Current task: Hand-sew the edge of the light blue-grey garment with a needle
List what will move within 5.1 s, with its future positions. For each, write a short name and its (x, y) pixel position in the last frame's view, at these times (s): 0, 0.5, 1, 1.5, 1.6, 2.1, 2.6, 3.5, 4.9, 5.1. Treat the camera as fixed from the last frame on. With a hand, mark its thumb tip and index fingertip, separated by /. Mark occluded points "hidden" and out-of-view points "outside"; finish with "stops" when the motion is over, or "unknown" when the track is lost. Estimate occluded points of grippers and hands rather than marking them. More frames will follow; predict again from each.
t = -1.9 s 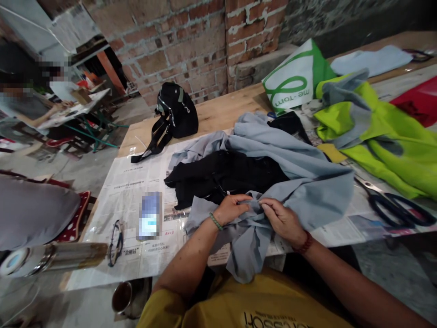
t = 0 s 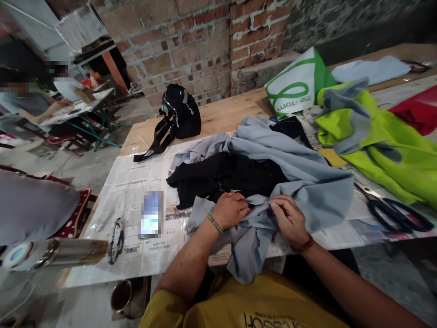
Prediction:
light blue-grey garment: (280, 183) (295, 179) (308, 186) (307, 176) (307, 164) (287, 196) (288, 200) (282, 195) (278, 195) (278, 195)
left hand: (248, 209)/(248, 212) (237, 212)/(242, 206) (261, 222)/(252, 221) (204, 190)/(207, 190) (197, 178)/(200, 177) (210, 249)/(213, 247) (259, 253)/(254, 241) (268, 225)/(271, 225) (272, 228)/(274, 224) (269, 226)/(274, 223)
right hand: (273, 204)/(270, 205) (286, 195)/(279, 196) (294, 195)/(286, 196) (301, 184)/(291, 185) (314, 174)/(301, 173) (303, 216)/(295, 213) (302, 214)/(295, 211) (287, 249)/(277, 247) (280, 232)/(272, 227) (278, 231)/(271, 228)

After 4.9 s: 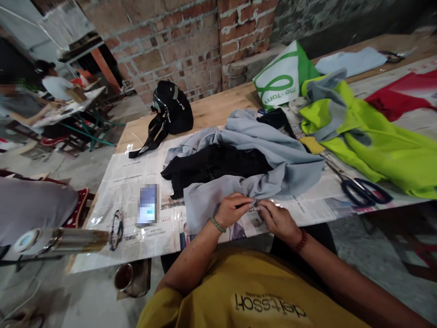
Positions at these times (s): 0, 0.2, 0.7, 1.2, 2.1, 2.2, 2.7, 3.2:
sewing needle with thread: (255, 205) (254, 205) (255, 203) (265, 203) (254, 198) (251, 199) (258, 189) (246, 192)
right hand: (261, 209)/(255, 206) (259, 208)/(254, 206) (259, 205)/(256, 202) (267, 207)/(266, 202) (258, 196)/(258, 199) (254, 198)/(254, 200) (260, 184)/(261, 187) (255, 187)/(251, 186)

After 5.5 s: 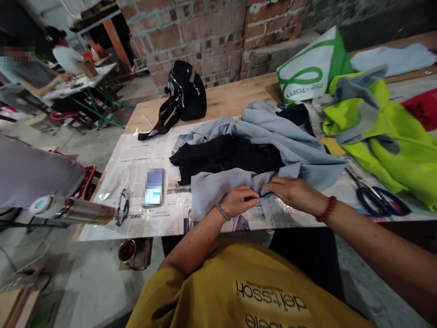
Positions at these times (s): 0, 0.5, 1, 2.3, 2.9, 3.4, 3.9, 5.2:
sewing needle with thread: hidden hidden hidden (260, 194) (260, 198) (258, 197) (260, 197) (299, 112)

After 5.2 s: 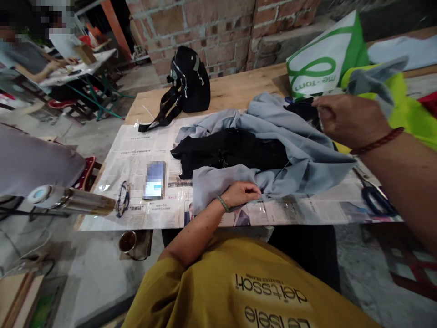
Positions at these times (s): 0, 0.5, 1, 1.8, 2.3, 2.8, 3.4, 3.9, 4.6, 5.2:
sewing needle with thread: (312, 104) (268, 170) (273, 171) (259, 199) (258, 197) (258, 192) (263, 196) (262, 193) (261, 189) (270, 175)
left hand: (261, 196)/(261, 197) (259, 197)/(261, 198) (251, 198)/(256, 200) (255, 194)/(257, 194) (256, 195)/(258, 195) (258, 197)/(259, 198) (256, 195)/(259, 197) (255, 196)/(258, 197) (256, 195)/(259, 196) (256, 198)/(258, 201)
right hand: (317, 110)/(311, 103) (272, 169)/(270, 169) (274, 172)/(273, 173) (263, 206)/(260, 206) (261, 204)/(258, 205) (260, 199)/(258, 202) (267, 199)/(266, 197) unknown

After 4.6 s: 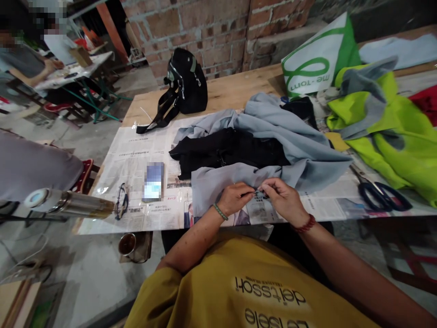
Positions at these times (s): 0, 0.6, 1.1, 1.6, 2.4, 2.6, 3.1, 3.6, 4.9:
sewing needle with thread: (260, 188) (268, 173) (254, 170) (295, 125) (318, 106) (318, 106) (274, 176) (282, 173) (255, 202)
left hand: (255, 193)/(258, 194) (255, 197)/(258, 199) (255, 197)/(258, 199) (254, 197)/(257, 200) (254, 197)/(256, 199) (254, 197)/(256, 199) (252, 194)/(255, 196) (248, 195)/(254, 198) (248, 203)/(251, 205)
right hand: (263, 186)/(261, 188) (268, 176)/(264, 176) (264, 173)/(257, 171) (300, 133)/(292, 127) (324, 112)/(316, 105) (324, 112)/(317, 107) (276, 178)/(273, 177) (284, 173)/(281, 173) (265, 203)/(255, 202)

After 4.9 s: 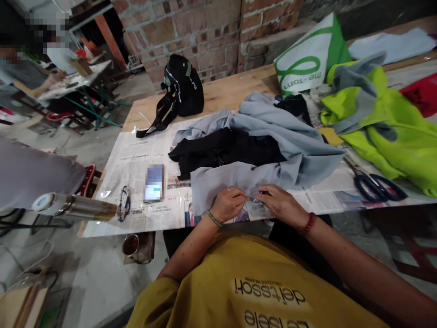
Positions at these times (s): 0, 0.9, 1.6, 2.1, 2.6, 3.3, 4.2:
sewing needle with thread: (252, 198) (251, 193) (244, 194) (247, 195) (244, 194) (246, 186) (293, 151)
right hand: (262, 198)/(253, 198) (256, 194)/(251, 188) (247, 195)/(246, 200) (256, 202)/(249, 198) (248, 196)/(244, 195) (250, 183)/(247, 187) (297, 166)/(290, 161)

